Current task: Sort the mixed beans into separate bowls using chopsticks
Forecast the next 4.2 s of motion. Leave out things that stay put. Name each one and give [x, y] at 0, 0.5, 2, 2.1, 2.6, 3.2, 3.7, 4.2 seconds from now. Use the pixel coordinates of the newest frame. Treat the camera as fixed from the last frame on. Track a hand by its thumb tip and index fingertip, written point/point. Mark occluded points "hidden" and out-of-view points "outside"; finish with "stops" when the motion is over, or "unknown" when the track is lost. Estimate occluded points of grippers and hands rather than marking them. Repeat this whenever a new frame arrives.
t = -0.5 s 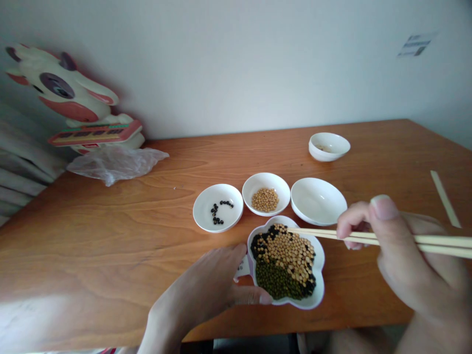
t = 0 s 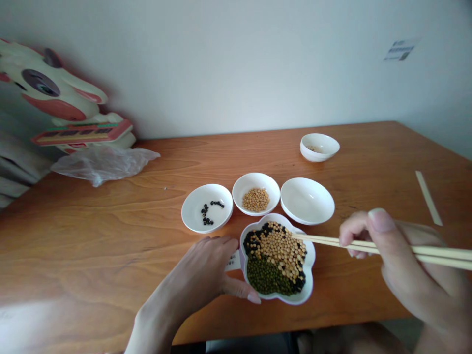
pair of wooden chopsticks: [387, 249] [372, 245] [358, 243] [357, 242] [353, 240] [356, 241] stops
left hand: [260, 300]/[242, 263] [261, 293]/[245, 263] [243, 248]/[242, 255] stops
right hand: [365, 222]/[345, 246] [344, 220]/[335, 244] [364, 224]/[327, 245] [362, 224]/[326, 247] [345, 219]/[322, 244] [361, 220]/[325, 247] [360, 220]/[325, 247] [357, 219]/[325, 247]

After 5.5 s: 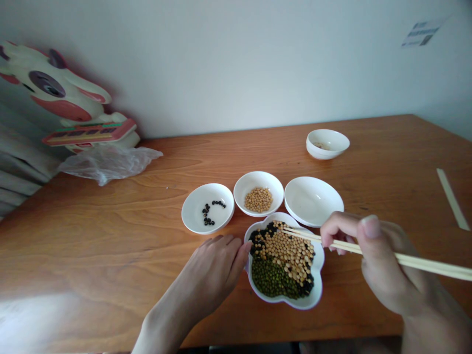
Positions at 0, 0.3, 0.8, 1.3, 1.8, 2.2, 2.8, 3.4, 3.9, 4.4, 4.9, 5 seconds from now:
right hand: [361, 224]/[333, 253] [362, 227]/[332, 254] [356, 225]/[328, 251] [365, 230]/[333, 254] [363, 228]/[334, 255] [396, 235]/[338, 261] [394, 231]/[342, 265] [369, 232]/[334, 260] [385, 231]/[339, 262] [377, 232]/[336, 265] [366, 231]/[330, 261] [365, 231]/[330, 261]

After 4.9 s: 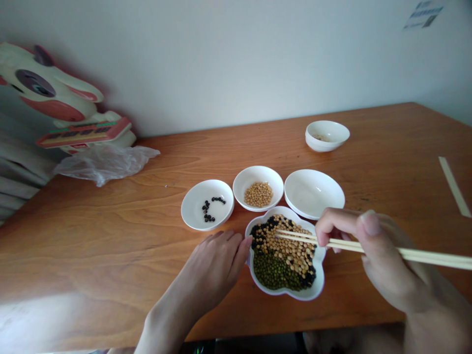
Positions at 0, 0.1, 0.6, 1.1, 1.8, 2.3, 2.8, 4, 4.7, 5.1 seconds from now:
pair of wooden chopsticks: [375, 249] [375, 249] [376, 249] [378, 250] [379, 249] [377, 249] [378, 250] [376, 227] [363, 269] [359, 279]
left hand: [244, 252]/[245, 251] [244, 252]/[245, 251] [243, 254]/[246, 248] [242, 251]/[245, 249] [244, 252]/[245, 252] [243, 250]/[244, 254] [243, 249]/[244, 254] [244, 244]/[244, 258] [242, 244]/[237, 265] [235, 252]/[231, 270]
right hand: [364, 221]/[329, 253] [363, 221]/[329, 252] [357, 222]/[327, 253] [359, 219]/[330, 252] [359, 219]/[331, 253] [365, 219]/[329, 253] [366, 222]/[330, 252] [383, 191]/[340, 240] [373, 251]/[371, 286] [353, 253]/[354, 284]

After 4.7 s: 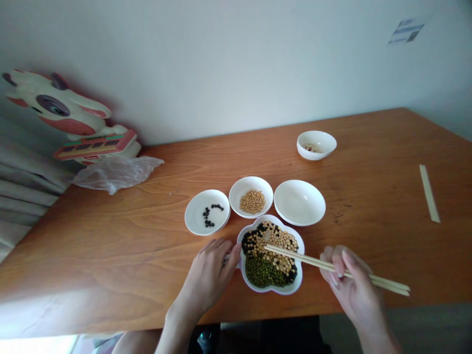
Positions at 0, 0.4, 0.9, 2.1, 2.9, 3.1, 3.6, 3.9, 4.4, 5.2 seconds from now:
pair of wooden chopsticks: [336, 268] [332, 276] [330, 267] [333, 265] [363, 269] [333, 250] [320, 216] [305, 214] [279, 211] [277, 198]
flower-shaped purple dish of mixed beans: [271, 255] [271, 255] [271, 255] [271, 255] [271, 255] [271, 255] [271, 255] [271, 255] [271, 255] [254, 235]
empty white bowl: [299, 203] [299, 203] [299, 203] [299, 203] [299, 203] [299, 203] [306, 199] [306, 198] [305, 193] [305, 193]
white bowl of soybeans: [251, 197] [251, 197] [251, 197] [251, 197] [251, 197] [251, 197] [251, 197] [251, 197] [250, 197] [261, 188]
white bowl of black beans: [207, 212] [207, 212] [207, 212] [207, 212] [207, 212] [207, 212] [207, 212] [207, 212] [207, 212] [213, 198]
left hand: [238, 247]/[234, 264] [232, 254]/[230, 269] [231, 253]/[230, 267] [230, 256]/[230, 262] [222, 256]/[223, 252] [219, 256]/[219, 252] [209, 255]/[210, 252] [208, 256]/[210, 252] [222, 241]/[225, 229] [234, 212]/[235, 220]
right hand: [345, 253]/[341, 282] [329, 255]/[329, 280] [325, 249]/[326, 274] [339, 246]/[332, 268] [347, 262]/[342, 242] [304, 252]/[320, 264] [302, 219]/[304, 214] unknown

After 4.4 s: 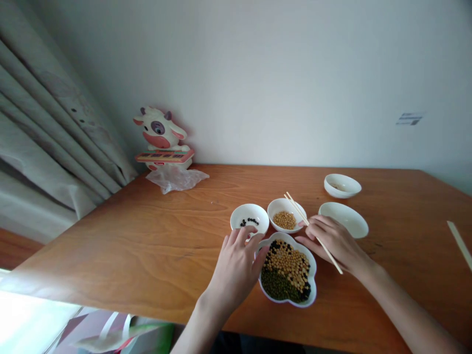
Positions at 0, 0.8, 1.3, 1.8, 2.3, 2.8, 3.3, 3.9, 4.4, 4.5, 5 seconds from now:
pair of wooden chopsticks: [313, 232] [312, 220] [315, 223] [328, 224] [325, 230] [338, 225] [336, 215] [341, 229] [335, 227] [330, 232] [318, 248]
flower-shaped purple dish of mixed beans: [286, 269] [288, 251] stops
white bowl of soybeans: [287, 215] [297, 209] [301, 209] [303, 212] [306, 215] stops
white bowl of black beans: [249, 219] [257, 209] [259, 207] [262, 206] [263, 211] stops
left hand: [265, 246]/[266, 237] [271, 226]/[270, 234] [274, 226]/[275, 223] [273, 226]/[278, 222] [274, 227]/[279, 224] [249, 239]/[244, 245] [259, 242]/[244, 254] [262, 240]/[247, 252] [263, 237]/[252, 250] stops
right hand: [300, 239]/[314, 242] [298, 228]/[312, 230] [301, 228]/[316, 231] [316, 231]/[328, 234] [311, 237]/[324, 239] [336, 223]/[329, 230] [325, 212]/[321, 210] [345, 217]/[325, 231] [328, 220]/[317, 232] [323, 224]/[311, 237] [310, 241]/[296, 249]

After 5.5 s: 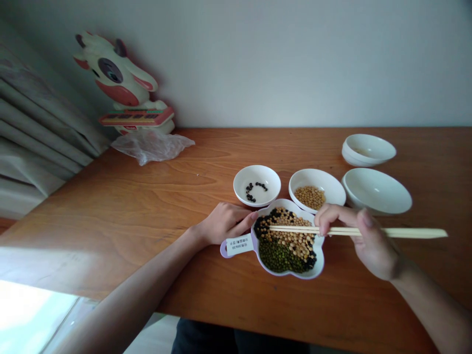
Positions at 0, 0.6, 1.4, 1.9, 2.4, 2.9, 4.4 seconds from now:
right hand: [369, 215]/[326, 239] [360, 217]/[330, 240] [356, 216]/[331, 241] [353, 215]/[328, 240] [341, 221]/[330, 241] [348, 212]/[326, 240] unknown

